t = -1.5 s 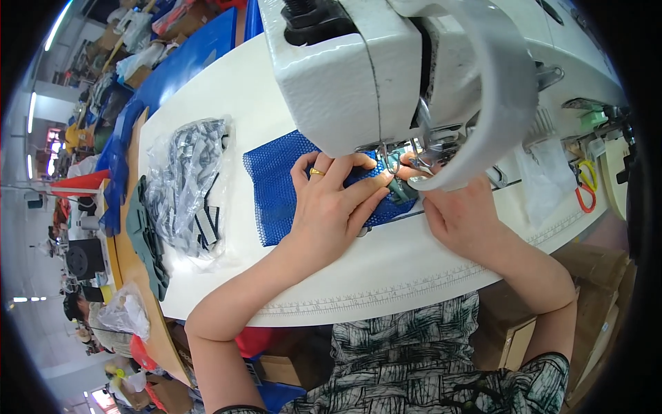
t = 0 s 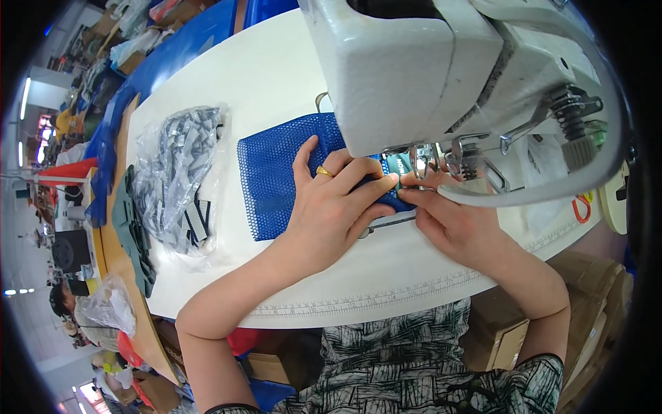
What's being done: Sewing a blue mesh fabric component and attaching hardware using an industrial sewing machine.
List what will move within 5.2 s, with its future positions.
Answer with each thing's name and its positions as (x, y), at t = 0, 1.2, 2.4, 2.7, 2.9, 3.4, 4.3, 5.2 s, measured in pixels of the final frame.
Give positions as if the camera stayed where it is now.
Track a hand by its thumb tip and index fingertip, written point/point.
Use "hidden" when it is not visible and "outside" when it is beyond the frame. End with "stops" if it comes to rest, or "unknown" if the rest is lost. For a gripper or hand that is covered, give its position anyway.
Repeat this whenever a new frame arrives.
blue mesh fabric piece with green trim: (290, 171) (285, 172) (282, 166) (279, 164) (277, 165) (280, 165) (283, 167) (300, 155)
left hand: (388, 213)/(390, 182) (389, 201)/(372, 201) (381, 172)/(371, 177) (383, 167)/(370, 178) (385, 168)/(371, 181) (378, 161)/(372, 175) (384, 178)/(377, 196) (383, 211)/(385, 177)
right hand: (421, 213)/(411, 195) (418, 203)/(419, 187) (406, 200)/(406, 185) (406, 199)/(404, 183) (407, 199)/(404, 180) (408, 199)/(404, 180) (404, 198)/(390, 167) (416, 212)/(398, 193)

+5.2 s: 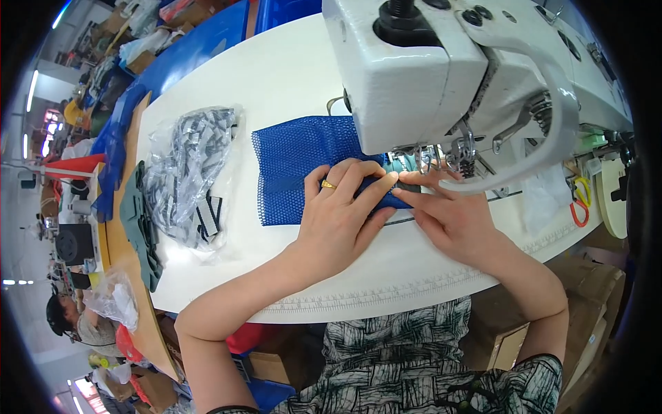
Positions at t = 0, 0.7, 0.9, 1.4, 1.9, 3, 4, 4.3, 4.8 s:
blue mesh fabric piece with green trim: (310, 157) (316, 161) (316, 160) (315, 162) (314, 163) (309, 168) (304, 160) (308, 186) (297, 180)
left hand: (387, 211)/(389, 179) (389, 218)/(393, 182) (389, 219)/(393, 184) (391, 221)/(396, 185) (393, 220)/(395, 183) (392, 219)/(394, 185) (379, 218)/(380, 209) (411, 237)/(406, 223) (371, 220)/(374, 209)
right hand: (419, 214)/(401, 195) (435, 200)/(409, 183) (436, 201)/(408, 184) (434, 194)/(418, 180) (435, 199)/(415, 184) (432, 190)/(419, 168) (424, 209)/(411, 187) (422, 221)/(415, 209) (421, 218)/(415, 212)

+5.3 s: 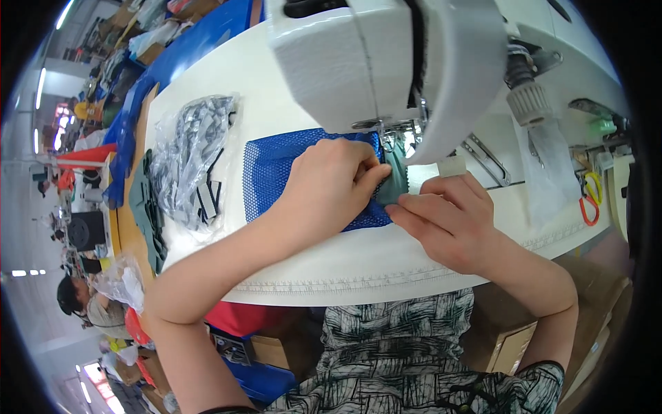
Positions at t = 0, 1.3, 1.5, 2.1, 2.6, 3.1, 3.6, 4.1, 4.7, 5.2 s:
blue mesh fabric piece with green trim: (288, 170) (295, 180) (295, 176) (286, 174) (303, 180) (300, 182) (294, 177) (292, 172) (316, 179) (299, 173)
left hand: (379, 170)/(367, 174) (388, 166)/(381, 176) (387, 162)/(381, 178) (377, 189)/(382, 171) (388, 191)/(394, 166) (388, 198)/(393, 176) (383, 187)/(388, 172) (380, 183)/(383, 166) (394, 247)/(403, 243) (387, 231)/(379, 218)
right hand: (405, 220)/(400, 212) (423, 191)/(413, 165) (422, 192)/(409, 166) (423, 202)/(397, 181) (434, 180)/(406, 155) (430, 183)/(412, 162) (434, 180)/(413, 159) (433, 179)/(422, 161) (420, 215)/(408, 197) (421, 227)/(418, 224)

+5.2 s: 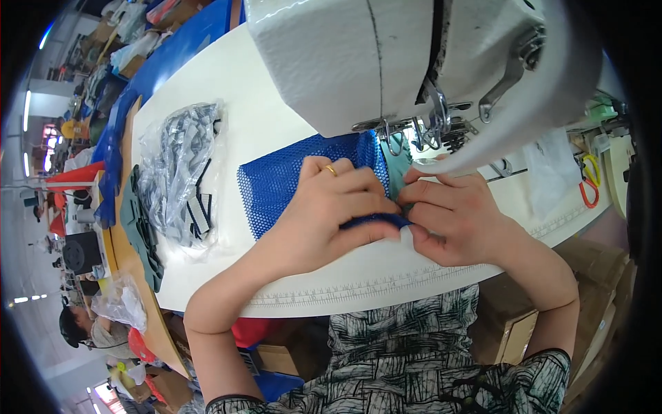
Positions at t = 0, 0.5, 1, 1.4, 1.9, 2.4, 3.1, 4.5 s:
blue mesh fabric piece with green trim: (292, 178) (291, 179) (286, 184) (291, 172) (288, 176) (275, 183) (294, 183) (286, 179)
left hand: (390, 232)/(380, 219) (387, 180)/(380, 180) (386, 174)/(376, 183) (388, 190)/(380, 201) (389, 191)/(380, 201) (376, 187)/(385, 162) (386, 202)/(396, 175) (379, 191)/(379, 180)
right hand: (423, 223)/(420, 221) (403, 211)/(411, 209) (418, 202)/(404, 191) (417, 181)/(404, 166) (415, 186)/(396, 161) (427, 200)/(396, 192) (436, 167)/(406, 143) (428, 191)/(412, 183)

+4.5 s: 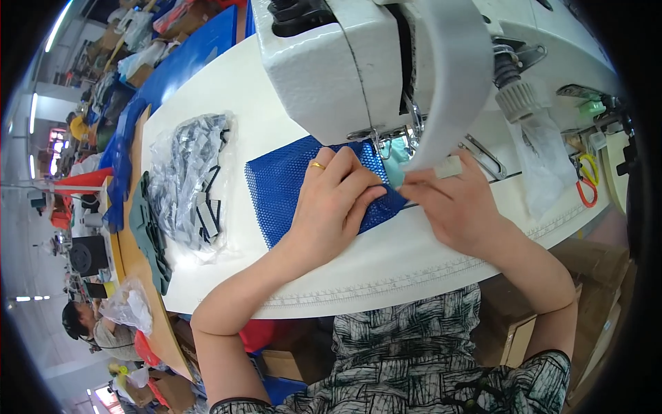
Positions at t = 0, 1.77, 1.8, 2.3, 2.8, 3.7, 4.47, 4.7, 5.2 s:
left hand: (380, 197)/(380, 186) (390, 171)/(377, 180) (391, 171)/(379, 181) (374, 184)/(374, 175) (385, 202)/(391, 180) (384, 207)/(393, 182) (384, 190)/(370, 173) (384, 244)/(380, 234) (384, 248)/(376, 217)
right hand: (427, 196)/(411, 189) (419, 201)/(402, 179) (419, 199)/(400, 174) (422, 211)/(392, 183) (426, 181)/(395, 151) (426, 178)/(403, 155) (426, 207)/(416, 193) (416, 220)/(412, 203) (406, 234)/(412, 224)

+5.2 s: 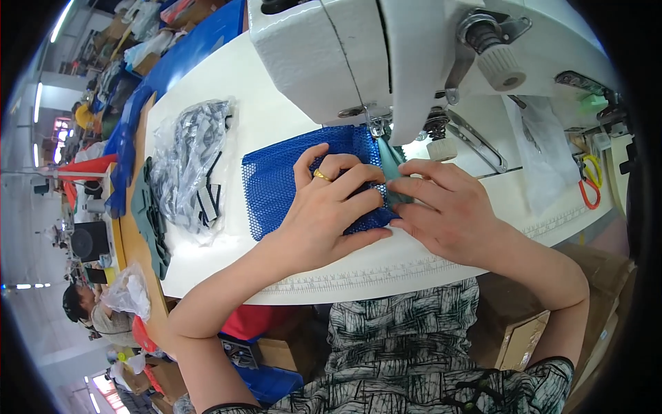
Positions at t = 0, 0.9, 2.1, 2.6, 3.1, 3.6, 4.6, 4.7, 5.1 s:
blue mesh fabric piece with green trim: (290, 180) (302, 178) (306, 176) (300, 180) (302, 178) (304, 177) (302, 169) (302, 169) (295, 164)
left hand: (381, 237)/(373, 204) (395, 222)/(396, 187) (393, 228)/(396, 197) (378, 224)/(383, 197) (377, 226)/(393, 177) (380, 226)/(397, 179) (390, 217)/(388, 164) stops
right hand: (403, 224)/(410, 213) (433, 173)/(418, 146) (427, 178)/(410, 157) (421, 211)/(413, 198) (422, 211)/(412, 201) (428, 209)/(418, 198) (425, 195)/(411, 179) (424, 194)/(408, 176) (424, 195)/(409, 171)

